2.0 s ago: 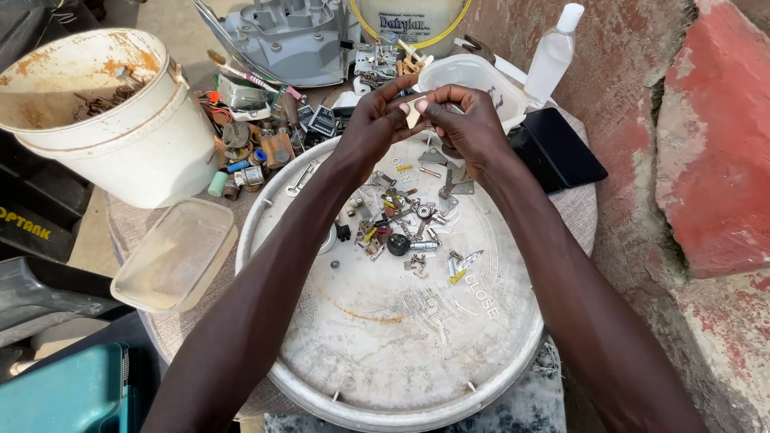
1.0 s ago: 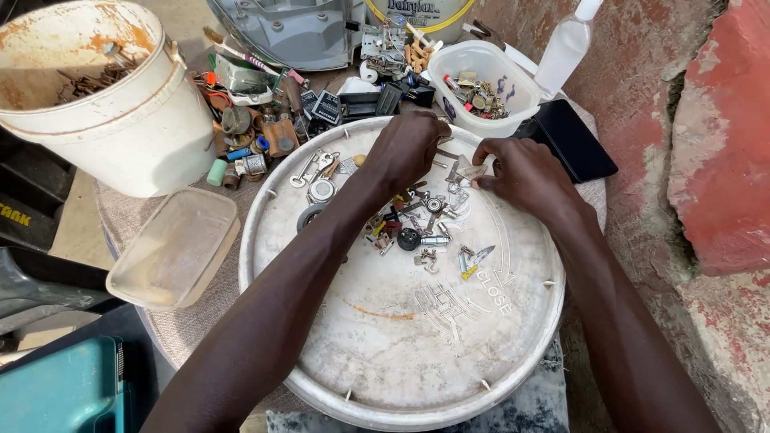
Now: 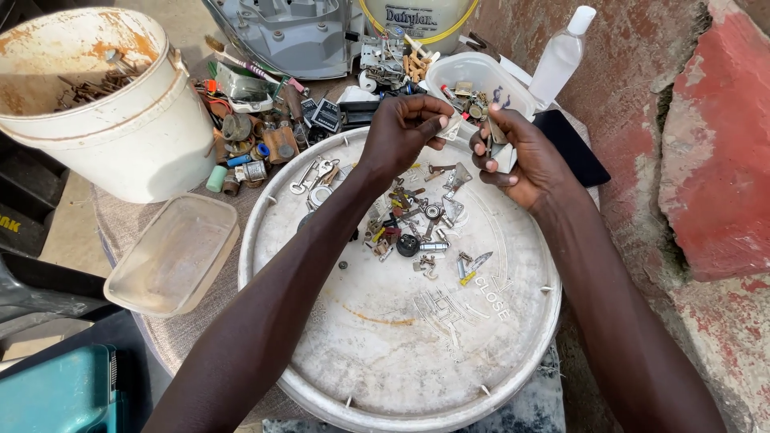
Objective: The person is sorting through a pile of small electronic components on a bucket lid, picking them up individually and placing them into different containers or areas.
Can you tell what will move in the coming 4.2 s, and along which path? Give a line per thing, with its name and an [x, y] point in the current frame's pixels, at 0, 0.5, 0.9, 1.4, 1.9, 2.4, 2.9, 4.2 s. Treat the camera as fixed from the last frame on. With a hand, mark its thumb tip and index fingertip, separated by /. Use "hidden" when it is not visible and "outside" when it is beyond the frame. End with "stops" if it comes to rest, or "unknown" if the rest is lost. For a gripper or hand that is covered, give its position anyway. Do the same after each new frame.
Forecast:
flat grey metal plates: [500, 149] [479, 124] [475, 127] [477, 127] [482, 126] [483, 125] [483, 126] [475, 132]
left hand: [447, 120]/[454, 110] [448, 128]/[449, 113] [445, 126]/[452, 115] [433, 120]/[449, 116] [436, 121]/[452, 112] [439, 125]/[440, 120] [448, 131]/[449, 131] [445, 136]/[450, 128]
right hand: [494, 105]/[484, 133] [452, 123]/[452, 127] [449, 126]/[451, 131] [450, 126]/[451, 129] [457, 122]/[456, 127] [457, 122]/[460, 127] [458, 121]/[461, 128] [448, 128]/[450, 134]

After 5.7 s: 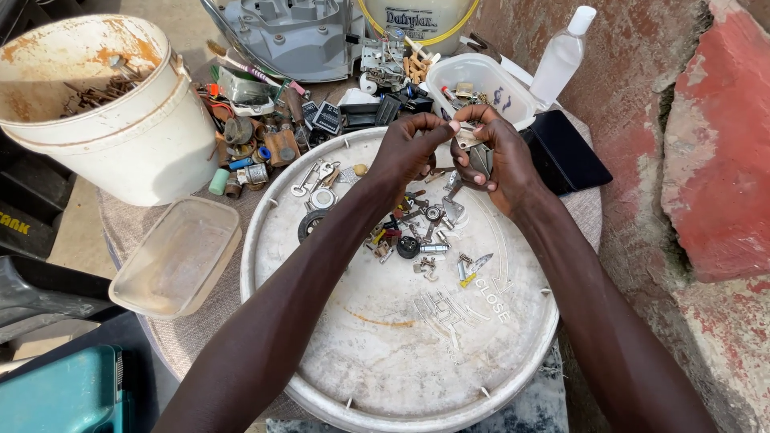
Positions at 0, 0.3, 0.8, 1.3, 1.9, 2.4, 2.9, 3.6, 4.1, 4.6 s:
triangular metal plate: [464, 136] [458, 139] [434, 140] [431, 133] [399, 107] [370, 117] hidden hidden hidden hidden
flat grey metal plates: [480, 158] [476, 162] hidden hidden hidden [449, 126] [461, 107] hidden hidden hidden
small silver plate: [452, 210] [452, 210] [452, 210] [452, 210] [452, 210] [452, 210] [452, 210] [452, 210] [452, 213] [462, 181]
left hand: [453, 126]/[455, 128] [449, 127]/[450, 133] [435, 133]/[435, 137] [423, 119]/[422, 124] [389, 88]/[383, 101] [349, 71]/[384, 81] [398, 76]/[416, 75] [436, 200]/[453, 190] [439, 172]/[448, 177] [452, 180]/[460, 163]
right hand: [474, 132]/[457, 115] [466, 120]/[445, 124] [441, 142]/[437, 152] [450, 130]/[440, 146] [410, 84]/[404, 113] [434, 79]/[433, 116] [445, 72]/[451, 92] [478, 91]/[476, 98] [454, 213]/[460, 207] [476, 189]/[481, 181]

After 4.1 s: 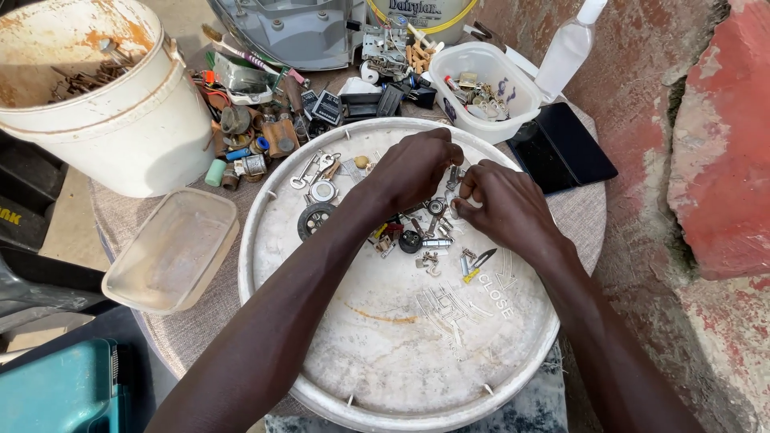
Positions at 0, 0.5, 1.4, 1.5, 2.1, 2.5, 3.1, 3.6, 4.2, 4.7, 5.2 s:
small silver plate: [458, 206] [469, 173] hidden hidden hidden hidden hidden hidden hidden hidden hidden
pointed metal blade: [484, 257] [484, 257] [484, 257] [484, 257] [484, 257] [484, 257] [490, 253] [458, 152] hidden hidden hidden
left hand: [445, 164]/[455, 169] [458, 172]/[467, 155] [435, 168]/[461, 161] [433, 171]/[465, 159] [460, 175]/[463, 138] [475, 155]/[466, 138] [481, 251]/[486, 236] [452, 151]/[445, 159] [437, 156]/[436, 161] [400, 176]/[408, 191] [406, 205]/[423, 226]
right hand: [460, 206]/[467, 200] [483, 182]/[488, 173] [475, 164]/[470, 167] [475, 162]/[467, 168] [459, 154]/[461, 170] [486, 134]/[496, 154] [486, 136]/[485, 154] [468, 141]/[455, 162] [491, 79]/[500, 78] [491, 129]/[492, 134] [443, 246]/[447, 247]

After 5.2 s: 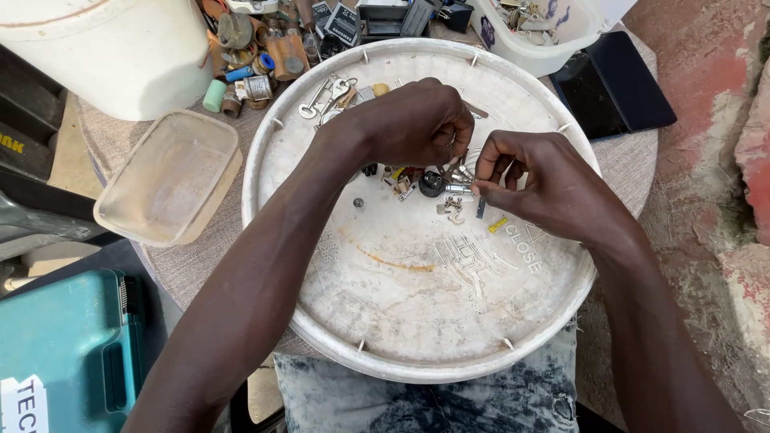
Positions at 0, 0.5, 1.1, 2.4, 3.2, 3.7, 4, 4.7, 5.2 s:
small metal clips: [450, 207] [448, 206] [482, 169] [495, 81] [502, 86] [506, 89] [510, 87] [518, 83] [524, 80]
left hand: [431, 142]/[449, 166] [439, 128]/[445, 146] [434, 110]/[440, 122] [412, 134]/[440, 125] [408, 67]/[416, 82] [407, 71]/[421, 73] [427, 61]/[428, 70] [450, 80]/[437, 94] [458, 111]/[455, 114]
right hand: [472, 189]/[477, 190] [453, 210]/[448, 201] [486, 162]/[467, 157] [481, 37]/[476, 62] [466, 126]/[461, 138] [508, 71]/[501, 45] [460, 113]/[464, 95] [467, 111]/[464, 107] [515, 56]/[512, 55]

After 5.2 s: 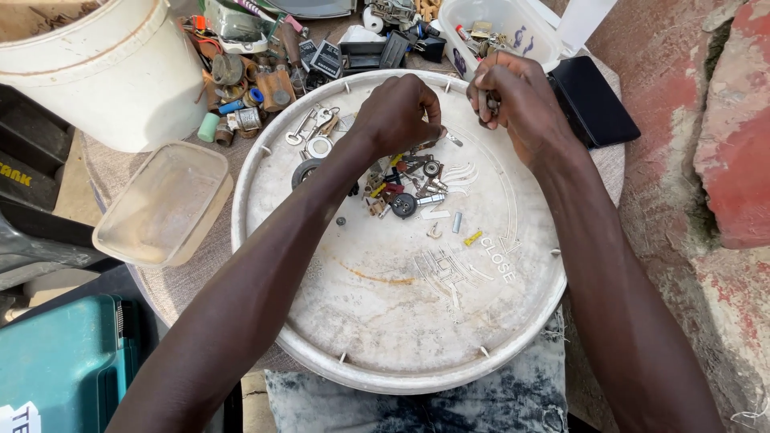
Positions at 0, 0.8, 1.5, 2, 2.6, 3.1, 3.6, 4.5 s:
small metal clips: [491, 105] [483, 97] [476, 91] [463, 125] hidden hidden hidden hidden
left hand: [436, 134]/[432, 137] [415, 112]/[419, 122] [428, 93]/[424, 99] [440, 100]/[446, 102] [392, 35]/[426, 51] [442, 65]/[430, 41] [412, 98]/[411, 94] [375, 123]/[389, 115]
right hand: [479, 84]/[476, 83] [439, 143]/[439, 131] [480, 80]/[484, 76] [445, 85]/[438, 98] [438, 88]/[441, 92] [473, 36]/[477, 36] outside/[499, 4] [438, 85]/[423, 69]

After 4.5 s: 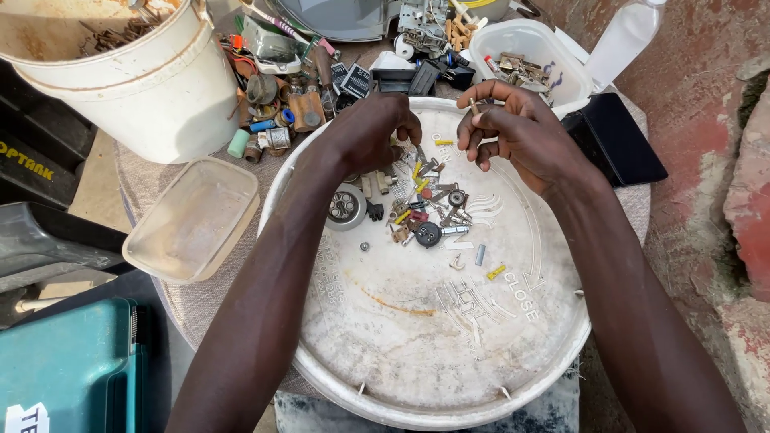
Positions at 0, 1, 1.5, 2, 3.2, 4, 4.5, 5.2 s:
yellow crimp connector: [444, 142] [444, 142] [444, 142] [465, 96] hidden [479, 131] hidden hidden
yellow crimp connector: [417, 168] [417, 168] [441, 144] [470, 114] [442, 178] [477, 151] hidden hidden
yellow crimp connector: [402, 216] [402, 216] [402, 216] [402, 216] [403, 189] hidden hidden hidden
left hand: [402, 151]/[415, 144] [408, 164]/[415, 164] [417, 141]/[420, 141] [401, 119]/[407, 121] [394, 95]/[395, 99] [398, 108]/[418, 107] [411, 128]/[415, 123] [384, 113]/[381, 105]
right hand: [471, 123]/[457, 106] [457, 150]/[453, 146] [463, 137]/[448, 132] [466, 101]/[466, 95] [416, 194]/[413, 199] [468, 92]/[478, 138] [454, 110]/[443, 118] [462, 27]/[460, 26]

